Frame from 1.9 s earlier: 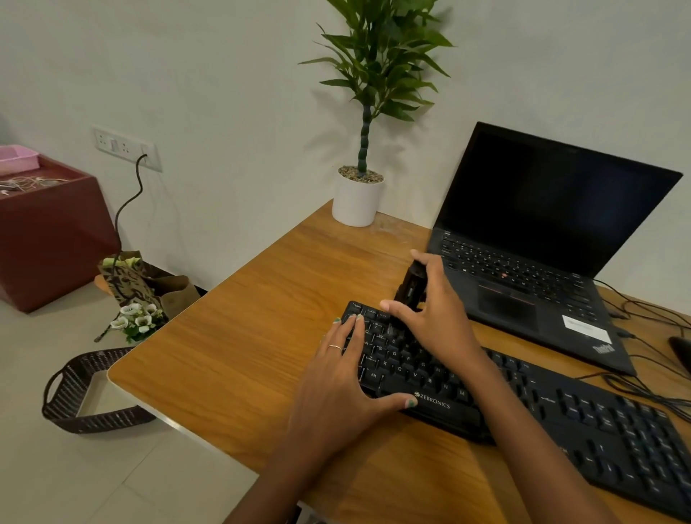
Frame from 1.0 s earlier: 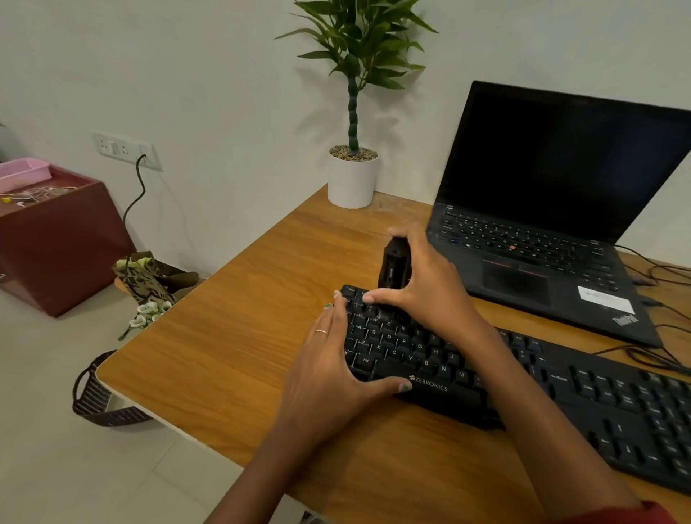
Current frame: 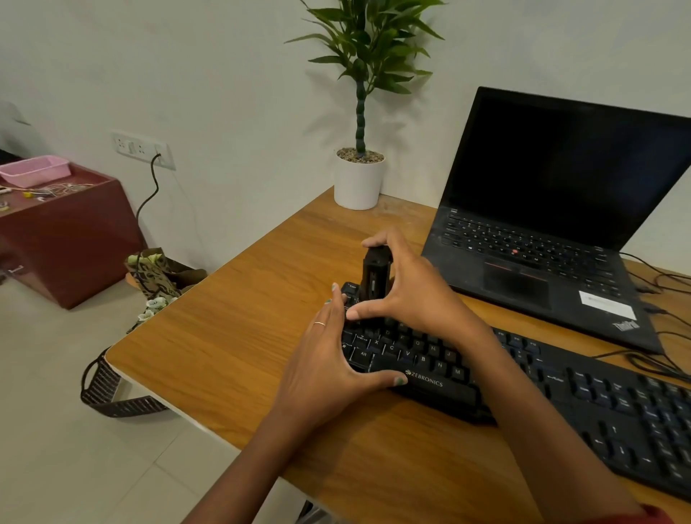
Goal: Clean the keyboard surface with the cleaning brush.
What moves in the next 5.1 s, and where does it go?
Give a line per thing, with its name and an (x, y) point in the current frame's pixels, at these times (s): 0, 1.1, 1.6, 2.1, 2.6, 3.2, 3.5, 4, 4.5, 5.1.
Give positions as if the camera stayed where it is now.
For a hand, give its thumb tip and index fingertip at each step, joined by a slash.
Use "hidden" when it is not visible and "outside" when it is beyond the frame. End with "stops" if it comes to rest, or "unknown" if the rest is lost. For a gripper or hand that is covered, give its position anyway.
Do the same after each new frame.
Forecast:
black cleaning brush: (375, 281) (377, 289) (371, 291) (376, 284) (375, 284) (379, 284) (384, 287) (373, 288) (372, 290) (336, 308)
black Zebronics keyboard: (516, 381) (514, 379) (513, 377) (511, 376) (510, 377) (509, 376) (511, 379) (507, 375) (505, 377) (489, 374)
left hand: (409, 377)/(335, 274) (408, 377)/(335, 275) (409, 375)/(333, 275) (406, 378)/(329, 274) (403, 378)/(328, 273) (405, 376)/(330, 273) (404, 378)/(330, 273) (401, 374)/(326, 273) (395, 371)/(324, 275) (365, 360)/(325, 304)
right hand: (344, 312)/(365, 243) (343, 310)/(369, 246) (337, 316)/(361, 248) (337, 309)/(364, 241) (339, 306)/(364, 239) (340, 306)/(367, 240) (346, 310)/(375, 243) (334, 311)/(362, 243) (338, 318)/(356, 248) (327, 338)/(306, 272)

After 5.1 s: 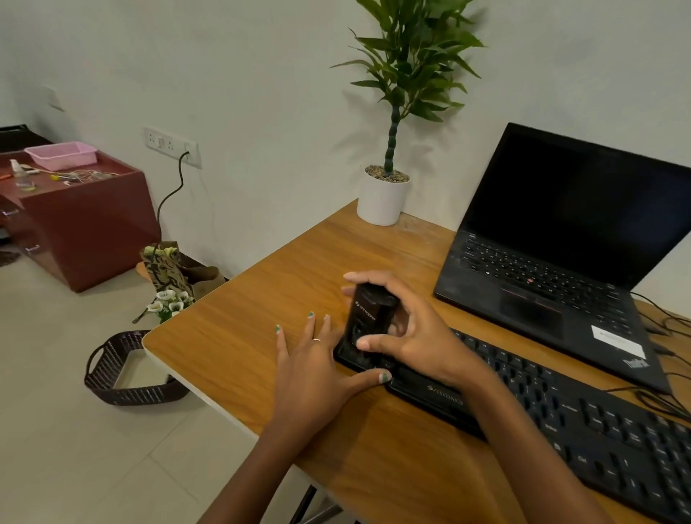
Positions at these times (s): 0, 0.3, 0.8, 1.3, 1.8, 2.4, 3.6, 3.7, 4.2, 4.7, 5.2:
black cleaning brush: (370, 318) (359, 320) (357, 321) (407, 299) (426, 286) (427, 281) (407, 277) (411, 277) (384, 270) (397, 273) (402, 281)
left hand: (393, 370)/(351, 313) (390, 367)/(349, 310) (393, 369)/(353, 314) (394, 368)/(351, 312) (394, 363)/(358, 302) stops
right hand: (359, 346)/(347, 282) (350, 347)/(334, 280) (348, 346)/(326, 281) (388, 317)/(396, 258) (397, 294)/(430, 234) (399, 287)/(433, 236) (384, 281)/(407, 229) (388, 280)/(415, 228) (358, 275)/(383, 222) (374, 273)/(401, 227) (376, 289)/(392, 233)

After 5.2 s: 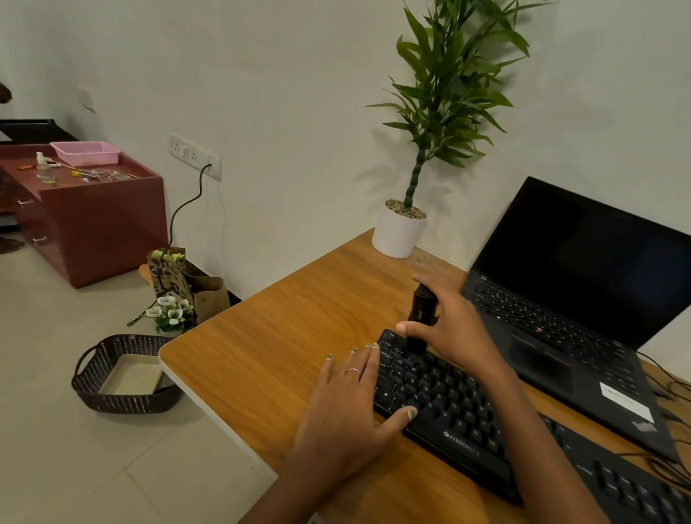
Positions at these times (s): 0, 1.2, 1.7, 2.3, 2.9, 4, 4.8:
black cleaning brush: (421, 319) (421, 319) (424, 322) (411, 317) (416, 331) (400, 333) (399, 339)
left hand: (413, 408)/(378, 338) (412, 406)/(377, 339) (411, 407)/(378, 338) (412, 406)/(378, 337) (417, 407)/(374, 328) (421, 407)/(373, 327) (421, 407)/(366, 324)
right hand: (395, 324)/(414, 270) (398, 328)/(414, 273) (402, 328)/(416, 278) (390, 326)/(403, 275) (393, 331)/(406, 284) (380, 338)/(392, 292) (376, 351)/(386, 301)

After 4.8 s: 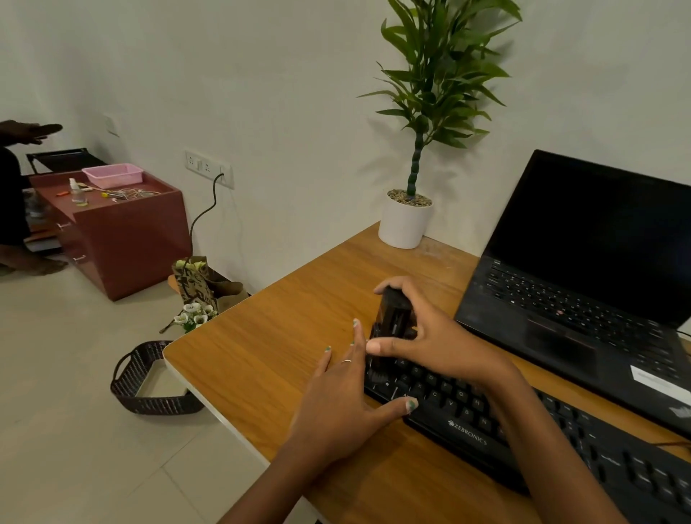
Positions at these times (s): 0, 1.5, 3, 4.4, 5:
black cleaning brush: (390, 326) (414, 322) (526, 352) (511, 362) (621, 451)
black Zebronics keyboard: (532, 442) (533, 442) (556, 451) (559, 460) (594, 474)
left hand: (418, 395)/(362, 314) (420, 397)/(358, 310) (424, 413)/(374, 320) (425, 421)/(359, 311) (452, 441)/(452, 397)
right hand: (367, 340)/(375, 289) (392, 332)/(402, 288) (503, 367)/(498, 313) (502, 368)/(534, 309) (635, 478)/(665, 407)

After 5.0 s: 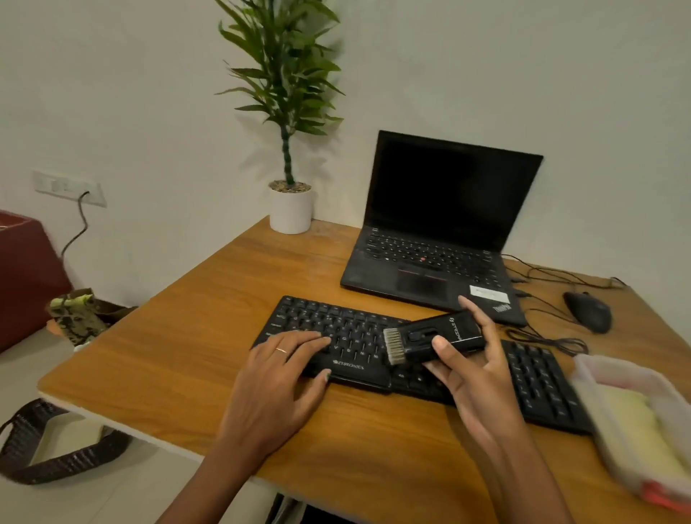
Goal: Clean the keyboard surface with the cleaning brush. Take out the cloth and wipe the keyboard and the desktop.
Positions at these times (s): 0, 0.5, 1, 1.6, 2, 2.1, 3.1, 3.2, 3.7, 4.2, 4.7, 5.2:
black cleaning brush: (435, 337) (537, 449) (545, 457) (543, 456) (508, 445) stops
black Zebronics keyboard: (416, 357) (416, 355) (428, 356) (387, 345) (379, 343) (379, 344) (378, 344) (378, 344) (378, 344) (378, 344) (363, 341) (349, 338)
pale yellow cloth: (637, 430) (637, 430) (637, 430) (637, 430) (637, 430) (637, 430) (648, 402) (673, 384) (541, 386) (561, 413) (615, 365) (473, 347)
left hand: (328, 371)/(328, 340) (476, 419)/(470, 372) (456, 398)/(459, 355) (408, 386)/(418, 349) (404, 388)/(412, 353) (403, 388)/(412, 352) (417, 392)/(416, 350) (418, 390)/(414, 349) (558, 350)/(569, 365) (560, 345)/(580, 358) (487, 386)/(466, 318) (466, 410)/(461, 316)
right hand: (435, 349)/(456, 299) (525, 446)/(572, 409) (542, 464)/(588, 424) (541, 463)/(581, 425) (646, 429)/(653, 415) (690, 405)/(689, 390) (664, 376)/(662, 367) outside (559, 364)/(569, 328) (577, 393)/(555, 358) (608, 357)/(599, 344) (489, 369)/(473, 326)

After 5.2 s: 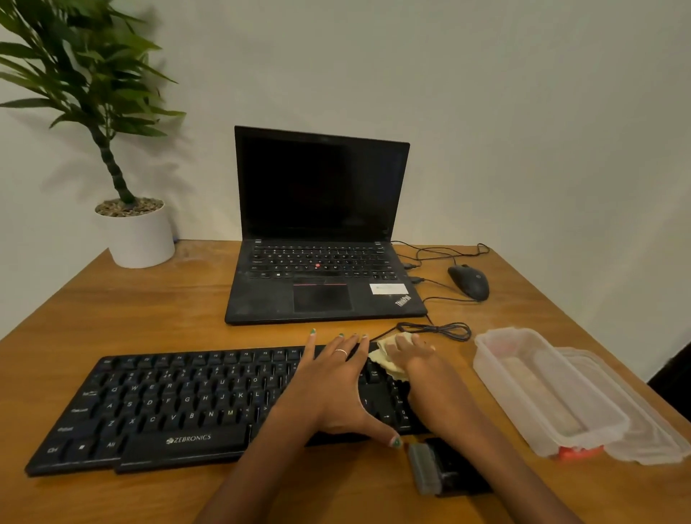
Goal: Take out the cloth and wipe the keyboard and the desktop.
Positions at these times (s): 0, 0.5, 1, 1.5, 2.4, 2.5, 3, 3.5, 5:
pale yellow cloth: (389, 355) (402, 353) (411, 359) (389, 371) (405, 384) (416, 383) (406, 387) (428, 392) (444, 417)
right hand: (408, 376)/(384, 333) (421, 365)/(404, 337) (435, 374)/(407, 332) (407, 404)/(371, 358) (412, 422)/(380, 359) (425, 408)/(396, 351) (425, 427)/(382, 367) (440, 418)/(400, 361) (453, 449)/(408, 386)

